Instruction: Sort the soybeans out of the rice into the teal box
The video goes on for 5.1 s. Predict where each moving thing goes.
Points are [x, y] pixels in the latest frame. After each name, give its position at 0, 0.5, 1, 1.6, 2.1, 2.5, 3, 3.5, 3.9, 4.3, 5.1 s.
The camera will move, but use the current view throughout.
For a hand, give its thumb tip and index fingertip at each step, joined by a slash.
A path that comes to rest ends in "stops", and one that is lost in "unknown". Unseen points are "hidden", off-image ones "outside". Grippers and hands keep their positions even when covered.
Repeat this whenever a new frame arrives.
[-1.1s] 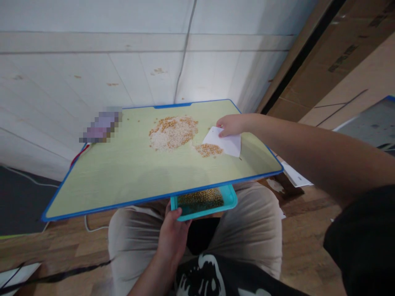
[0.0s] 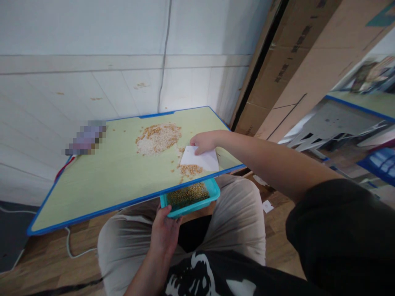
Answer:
white plastic scraper: [200, 159] [200, 162] [200, 166] [197, 178] [192, 154] [133, 174] [147, 183] [167, 179] [174, 170] [190, 127] [219, 148]
teal plastic box: [190, 197] [192, 196] [193, 197] [193, 198] [185, 201] [170, 208] [171, 207] [176, 206] [181, 206] stops
small pile of soybeans: [191, 169] [192, 175] [190, 180] hidden hidden hidden hidden hidden hidden hidden hidden
left hand: [172, 203]/[171, 197] [173, 203]/[172, 196] [173, 203]/[172, 196] [173, 204]/[172, 195] [164, 212]/[164, 204] [149, 223]/[149, 214] [147, 222]/[150, 211] [152, 221]/[155, 210] [157, 218]/[161, 207] stops
right hand: [199, 155]/[193, 152] [196, 158]/[190, 156] [197, 162]/[190, 160] [197, 173]/[189, 170] [193, 153]/[186, 148] [140, 165]/[139, 169] [153, 174]/[155, 178] [177, 171]/[177, 175] [182, 162]/[182, 164] [194, 123]/[191, 119] [217, 144]/[216, 135]

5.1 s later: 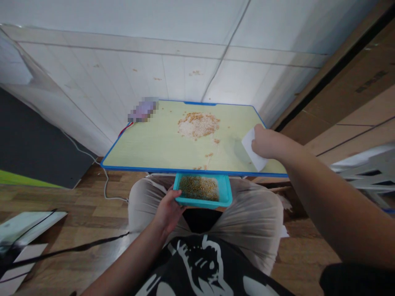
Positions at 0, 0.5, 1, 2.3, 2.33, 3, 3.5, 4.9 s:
white plastic scraper: [254, 149] [234, 146] [228, 146] [214, 129] [214, 129] [215, 137] [215, 144] [212, 154]
right hand: [253, 144]/[253, 135] [228, 139]/[229, 128] [224, 140]/[223, 126] [220, 128]/[218, 128] [220, 128]/[218, 128] [222, 135]/[218, 136] [221, 141]/[216, 140] [209, 148]/[202, 146]

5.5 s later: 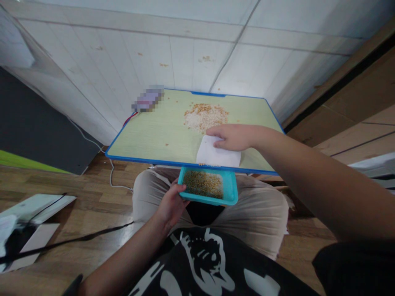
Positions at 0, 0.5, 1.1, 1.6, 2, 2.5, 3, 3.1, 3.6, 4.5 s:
white plastic scraper: [218, 152] [225, 143] [248, 134] [185, 118] [125, 150] [155, 146] [180, 148] [185, 149] [253, 155] [255, 145]
teal plastic box: [208, 185] [208, 185] [207, 186] [196, 187] [187, 186] [179, 183] [173, 180] [175, 181] [192, 184] [205, 185]
left hand: [187, 186]/[188, 178] [187, 187]/[188, 178] [187, 186]/[188, 177] [174, 191]/[175, 182] [163, 194]/[165, 183] [155, 191]/[158, 182] [151, 188]/[153, 180] [154, 187]/[156, 180] [170, 186]/[173, 180] [183, 182]/[185, 176]
right hand: [215, 146]/[210, 146] [223, 139]/[219, 137] [241, 131]/[242, 129] [191, 114]/[185, 114] [132, 142]/[128, 149] [163, 149]/[159, 155] [186, 153]/[180, 160] [195, 153]/[186, 158] [265, 159]/[257, 151] [248, 139]/[254, 136]

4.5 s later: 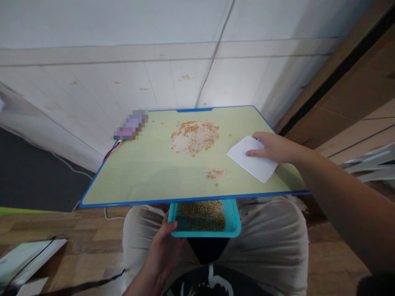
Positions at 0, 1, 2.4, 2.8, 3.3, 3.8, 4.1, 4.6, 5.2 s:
white plastic scraper: [253, 159] [234, 172] [235, 186] [236, 195] [227, 173] [176, 166] [171, 174] [172, 179] [200, 151]
teal plastic box: [204, 217] [210, 217] [211, 217] [211, 218] [201, 219] [178, 218] [177, 218] [179, 218] [186, 219]
left hand: [178, 219]/[181, 209] [184, 224]/[187, 205] [185, 223]/[187, 205] [185, 223]/[186, 205] [174, 229]/[178, 211] [150, 233]/[156, 211] [148, 233]/[155, 212] [150, 233]/[156, 217] [159, 233]/[163, 218]
right hand: [245, 153]/[250, 148] [226, 171]/[226, 162] [227, 186]/[224, 176] [229, 197]/[226, 186] [225, 170]/[225, 168] [170, 160]/[165, 156] [165, 169]/[159, 167] [166, 172]/[160, 170] [195, 146]/[191, 143]

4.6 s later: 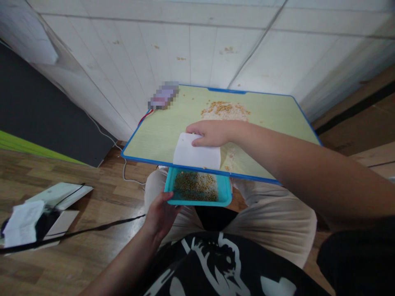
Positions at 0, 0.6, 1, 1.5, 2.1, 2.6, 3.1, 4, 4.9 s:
white plastic scraper: [197, 152] [232, 130] [266, 125] [227, 120] [224, 130] [227, 132] [234, 124] [234, 132] [182, 129]
teal plastic box: [198, 187] [205, 190] [212, 191] [214, 192] stops
left hand: [174, 192]/[177, 182] [182, 194]/[184, 184] [189, 192]/[190, 183] [193, 194]/[192, 184] stops
right hand: [194, 145]/[187, 142] [230, 123]/[224, 120] [266, 122]/[257, 116] [240, 125]/[228, 119] [237, 130]/[225, 132] [242, 131]/[228, 133] [248, 124]/[238, 126] [249, 133]/[236, 134] [188, 125]/[173, 131]

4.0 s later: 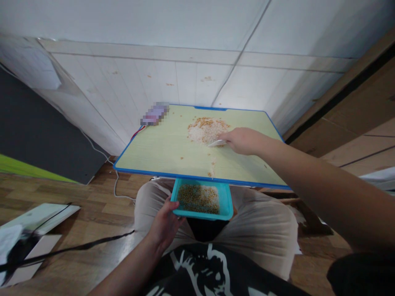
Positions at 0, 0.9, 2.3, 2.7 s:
white plastic scraper: [217, 143] [170, 141] [202, 161] [212, 162]
right hand: [229, 143]/[220, 145] [174, 139]/[162, 144] [215, 164]/[200, 170] [225, 164]/[210, 171]

